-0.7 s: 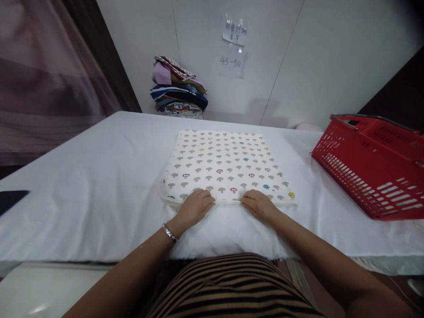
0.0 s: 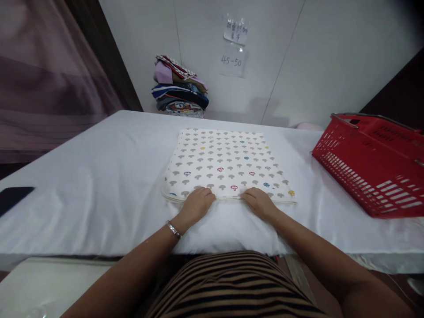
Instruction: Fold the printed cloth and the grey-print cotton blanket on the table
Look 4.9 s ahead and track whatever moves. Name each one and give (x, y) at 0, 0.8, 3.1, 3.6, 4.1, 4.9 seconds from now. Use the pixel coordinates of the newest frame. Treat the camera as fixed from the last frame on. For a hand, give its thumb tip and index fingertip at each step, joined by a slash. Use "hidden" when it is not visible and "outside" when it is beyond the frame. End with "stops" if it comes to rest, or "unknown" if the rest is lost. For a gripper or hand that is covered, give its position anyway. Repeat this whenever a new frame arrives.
white mushroom-print blanket: (227, 163) (224, 164) (219, 171) (235, 173) (242, 177) (229, 167)
left hand: (213, 199)/(212, 202) (206, 201)/(213, 199) (166, 171)/(159, 172) (185, 188)/(179, 182) (181, 151)/(179, 151) (195, 130)/(192, 130)

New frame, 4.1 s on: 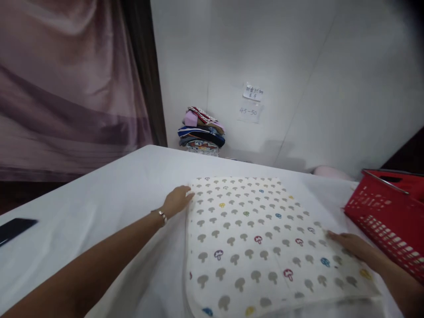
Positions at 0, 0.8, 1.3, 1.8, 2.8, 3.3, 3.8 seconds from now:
white mushroom-print blanket: (258, 237) (242, 215) (240, 207) (244, 208) (248, 210) (251, 230) (251, 225)
left hand: (193, 194)/(190, 192) (211, 169)/(207, 169) (195, 175)/(190, 173) (193, 212)/(185, 206) (220, 258)/(225, 260) (221, 292)/(227, 303) (189, 196)/(183, 192)

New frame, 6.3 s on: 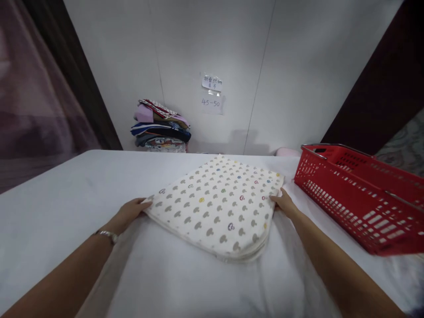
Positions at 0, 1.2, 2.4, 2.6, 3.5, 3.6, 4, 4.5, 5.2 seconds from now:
white mushroom-print blanket: (221, 200) (220, 206) (221, 204) (221, 204) (223, 206) (222, 206) (222, 208) (224, 209) (225, 209)
left hand: (154, 202)/(151, 200) (215, 251)/(218, 252) (212, 249)/(217, 250) (211, 247)/(214, 248) (201, 249)/(208, 245) (198, 248)/(206, 245) (189, 241)/(192, 245) (157, 226)/(161, 225) (168, 227)/(174, 226)
right hand: (269, 196)/(276, 187) (231, 258)/(229, 263) (226, 258)/(224, 257) (227, 248)/(227, 250) (227, 252)/(225, 253) (227, 251)/(225, 252) (225, 259)/(223, 260) (225, 261)/(221, 256) (225, 261)/(221, 257)

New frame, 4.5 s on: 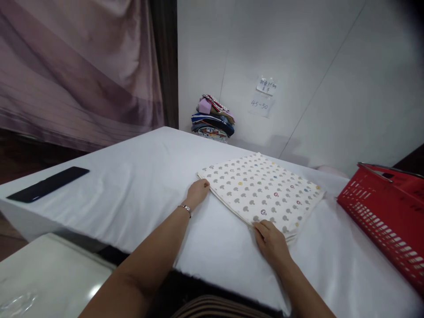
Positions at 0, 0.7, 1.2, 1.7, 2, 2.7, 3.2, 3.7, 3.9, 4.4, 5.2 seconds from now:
left hand: (208, 187)/(210, 188) (215, 190)/(218, 192) (213, 193)/(216, 196) (213, 195)/(217, 195) (216, 196)/(217, 196) (219, 185)/(223, 187) (215, 190)/(219, 189) (214, 188)/(219, 189) (213, 185)/(217, 188) (210, 191)/(212, 195) (214, 189)/(216, 190)
right hand: (257, 229)/(252, 226) (257, 229)/(252, 227) (257, 229)/(252, 227) (258, 228)/(254, 225) (259, 228)/(255, 225) (260, 227)/(256, 228) (260, 230)/(255, 232) (266, 235)/(254, 227) (272, 231)/(260, 222) (269, 249)/(254, 239) (269, 245)/(256, 237)

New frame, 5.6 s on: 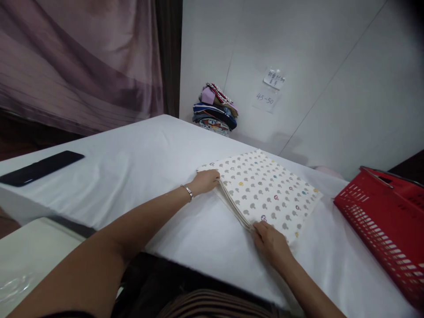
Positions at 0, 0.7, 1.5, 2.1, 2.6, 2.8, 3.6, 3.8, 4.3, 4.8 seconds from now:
left hand: (217, 180)/(219, 181) (217, 193)/(215, 193) (226, 205)/(227, 207) (229, 209)/(228, 211) (231, 194)/(224, 203) (228, 189)/(223, 194) (224, 191)/(216, 196) (220, 190)/(211, 191) (214, 198)/(224, 198) (192, 172)/(196, 168)
right hand: (256, 230)/(254, 232) (253, 229)/(254, 233) (243, 217)/(242, 221) (246, 212)/(245, 215) (243, 219)/(239, 217) (247, 223)/(240, 217) (248, 229)/(243, 223) (251, 234)/(243, 224) (254, 234)/(242, 222) (251, 235)/(240, 224)

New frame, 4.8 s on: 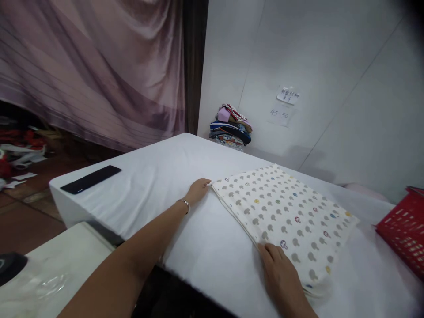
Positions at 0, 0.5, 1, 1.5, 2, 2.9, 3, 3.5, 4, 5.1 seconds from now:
white mushroom-print blanket: (284, 214) (284, 212) (283, 212) (283, 212) (282, 214) (283, 215) (283, 215) (283, 216) (273, 207) (276, 206)
left hand: (208, 186)/(212, 182) (211, 186)/(214, 186) (207, 184)/(211, 186) (211, 189)/(213, 187) (204, 184)/(206, 187) (213, 196)/(217, 197) (214, 194)/(216, 197) (215, 193)/(214, 197) (229, 218)/(240, 220) (258, 244)/(262, 249)
right hand: (270, 261)/(257, 246) (270, 262)/(257, 246) (270, 262)/(258, 246) (270, 263)/(258, 246) (269, 265)/(254, 249) (266, 266)/(252, 246) (266, 267)/(252, 246) (264, 262)/(253, 246) (262, 258)/(255, 251) (297, 289)/(289, 269)

